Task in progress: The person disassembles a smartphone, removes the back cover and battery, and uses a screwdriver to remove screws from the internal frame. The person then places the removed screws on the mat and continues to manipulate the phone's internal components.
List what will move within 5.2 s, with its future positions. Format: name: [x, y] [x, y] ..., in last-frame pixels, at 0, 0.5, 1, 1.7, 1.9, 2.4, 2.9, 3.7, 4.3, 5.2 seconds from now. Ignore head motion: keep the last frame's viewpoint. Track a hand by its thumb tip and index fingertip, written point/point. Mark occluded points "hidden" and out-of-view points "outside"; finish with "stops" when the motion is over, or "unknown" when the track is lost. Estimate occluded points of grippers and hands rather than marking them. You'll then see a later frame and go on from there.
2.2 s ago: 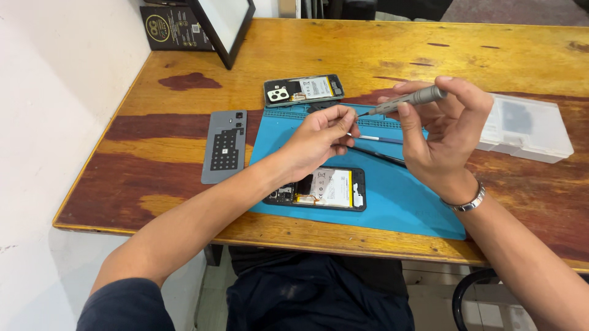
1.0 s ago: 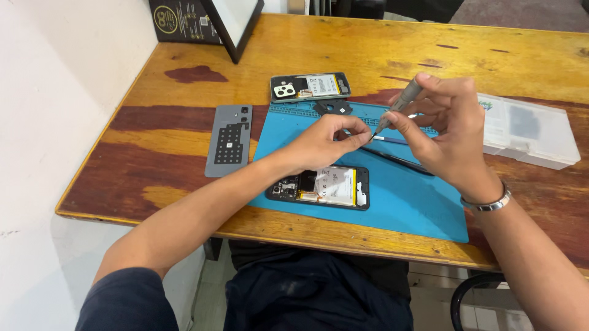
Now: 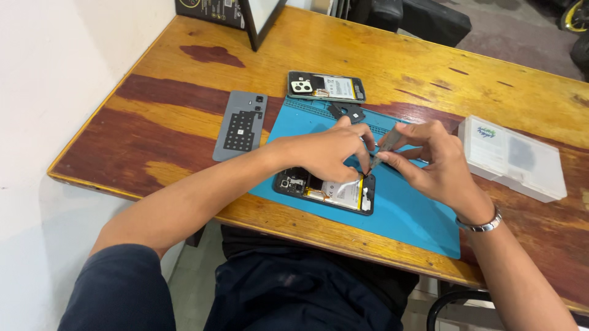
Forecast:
grey precision screwdriver: [387, 147] [389, 151] [392, 154] [396, 149] [396, 148] [388, 146] [391, 147] [398, 142] [429, 120] [428, 120]
left hand: [351, 180]/[363, 177] [354, 179]/[365, 178] [351, 173]/[365, 178] [318, 116]/[328, 115] [310, 115]/[319, 110] [311, 126]/[311, 118] [329, 109]/[316, 115] [373, 127]/[366, 144] [379, 136]/[370, 152] [378, 140]/[374, 153]
right hand: [386, 156]/[402, 129] [389, 162]/[405, 139] [390, 172]/[400, 149] [408, 155]/[424, 144] [410, 161]/[422, 143] [400, 162]/[404, 138] [393, 165]/[407, 138] [395, 153]/[414, 124] [423, 129]/[464, 108] [423, 127]/[465, 111]

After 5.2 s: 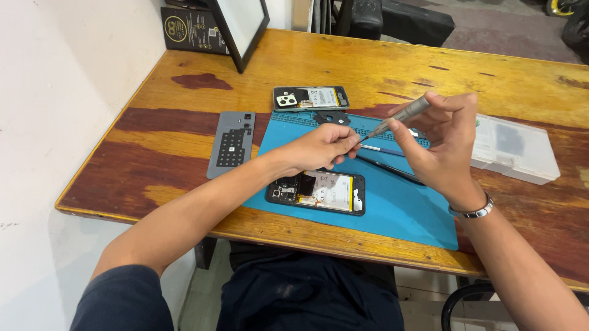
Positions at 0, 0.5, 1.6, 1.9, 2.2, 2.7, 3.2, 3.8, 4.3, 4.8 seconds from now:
grey precision screwdriver: [398, 117] [399, 117] [392, 126] [395, 122] [385, 138] [377, 143] [377, 143] [375, 146] stops
left hand: [359, 141]/[358, 154] [358, 140]/[359, 153] [360, 138]/[359, 152] [357, 141]/[361, 151] [348, 174]/[364, 173] [347, 179]/[363, 179] [346, 180]/[361, 179] [346, 181]/[360, 179] [339, 143]/[358, 140] [303, 127]/[313, 125]
right hand: [395, 124]/[428, 104] [395, 123]/[430, 105] [386, 131]/[417, 112] [389, 128]/[421, 107] [382, 146]/[403, 120] [375, 152]/[391, 128] [375, 152]/[391, 126] [374, 159]/[387, 130] [379, 156]/[391, 136] [380, 159]/[389, 140]

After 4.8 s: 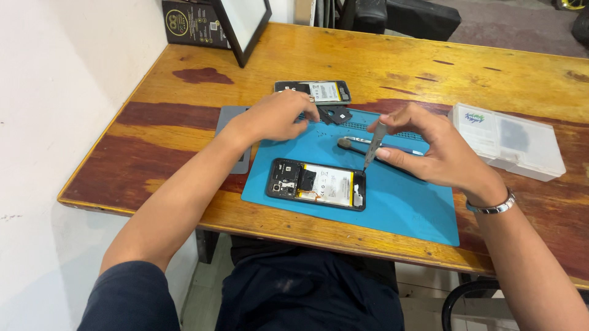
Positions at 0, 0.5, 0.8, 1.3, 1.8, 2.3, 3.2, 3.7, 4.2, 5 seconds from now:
grey precision screwdriver: [375, 144] [372, 143] [370, 143] [372, 143] [371, 142] [373, 141] [394, 115] [392, 116] [394, 115] [371, 145]
left hand: [305, 124]/[314, 122] [317, 133]/[316, 130] [322, 110]/[315, 112] [349, 135]/[349, 134] [359, 133]/[355, 145] [359, 126]/[353, 145] [360, 136]/[358, 152] [361, 135]/[358, 152] [361, 129]/[362, 152] [358, 149]/[355, 180]
right hand: [381, 155]/[390, 135] [376, 157]/[386, 136] [376, 162]/[381, 134] [374, 164]/[385, 136] [374, 163]/[386, 135] [376, 163]/[384, 131] [392, 125]/[417, 100] [391, 123]/[414, 101] [393, 123]/[418, 98] [376, 152]/[385, 128]

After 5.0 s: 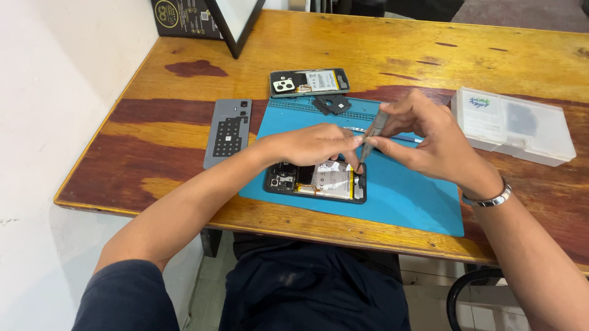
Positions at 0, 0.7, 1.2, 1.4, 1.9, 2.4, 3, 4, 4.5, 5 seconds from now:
grey precision screwdriver: [373, 135] [369, 139] [379, 133] [381, 130] [381, 130] [381, 131] [370, 136] [373, 135] [382, 123] [383, 122]
left hand: [359, 139]/[357, 172] [356, 140]/[358, 170] [353, 178]/[356, 174] [356, 177]/[358, 169] [359, 175]/[357, 168] [357, 176]/[356, 168] [345, 171]/[350, 167] [347, 178]/[354, 168] [361, 165]/[355, 157] [349, 158]/[356, 156]
right hand: [378, 143]/[387, 117] [374, 146]/[383, 121] [382, 143]/[395, 115] [384, 142]/[394, 113] [384, 141]/[395, 111] [383, 143]/[394, 113] [374, 147]/[384, 118] [377, 145]/[387, 116] [386, 131]/[404, 102] [388, 128]/[407, 100]

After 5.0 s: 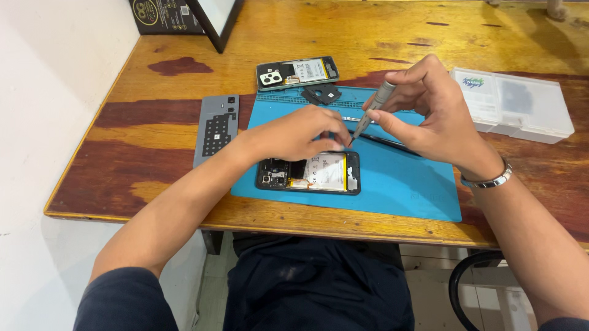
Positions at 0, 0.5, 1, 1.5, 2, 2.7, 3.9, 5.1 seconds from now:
grey precision screwdriver: [372, 110] [378, 100] [378, 101] [381, 93] [390, 87] [387, 88] [392, 86] [397, 83]
left hand: [340, 149]/[347, 147] [328, 160]/[331, 150] [332, 165]/[331, 159] [339, 135]/[334, 132] [344, 112]/[346, 123] [339, 138]/[349, 135] [339, 96]/[344, 104] [344, 113]/[347, 119]
right hand: [378, 116]/[396, 86] [379, 107]/[402, 78] [379, 106]/[401, 78] [383, 97]/[411, 69] [389, 91]/[426, 68] [387, 92]/[421, 68] [391, 88]/[428, 65] [397, 85]/[440, 66]

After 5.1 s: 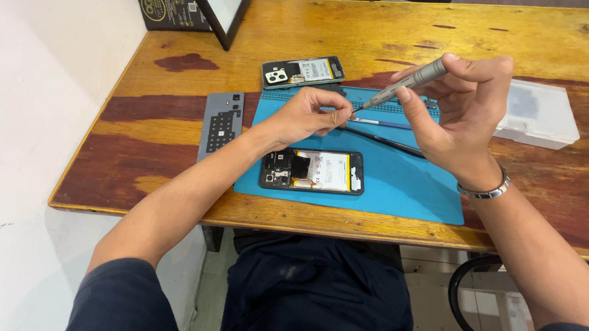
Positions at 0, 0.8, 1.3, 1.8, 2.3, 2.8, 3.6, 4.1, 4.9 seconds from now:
grey precision screwdriver: [405, 85] [378, 116] [363, 125] [360, 131] [359, 134] stops
left hand: [351, 115]/[353, 121] [341, 158]/[354, 157] [332, 161]/[351, 163] [332, 163]/[348, 167] [327, 146]/[344, 151] [297, 103]/[308, 106] [309, 123]/[310, 117] [332, 98]/[323, 104] [348, 109]/[347, 123]
right hand: [405, 88]/[449, 69] [382, 119]/[400, 88] [367, 132]/[378, 102] [367, 135]/[376, 107] [365, 144]/[377, 118] [369, 151]/[381, 122] [367, 163]/[370, 124] [370, 164]/[370, 124] [369, 160]/[379, 126]

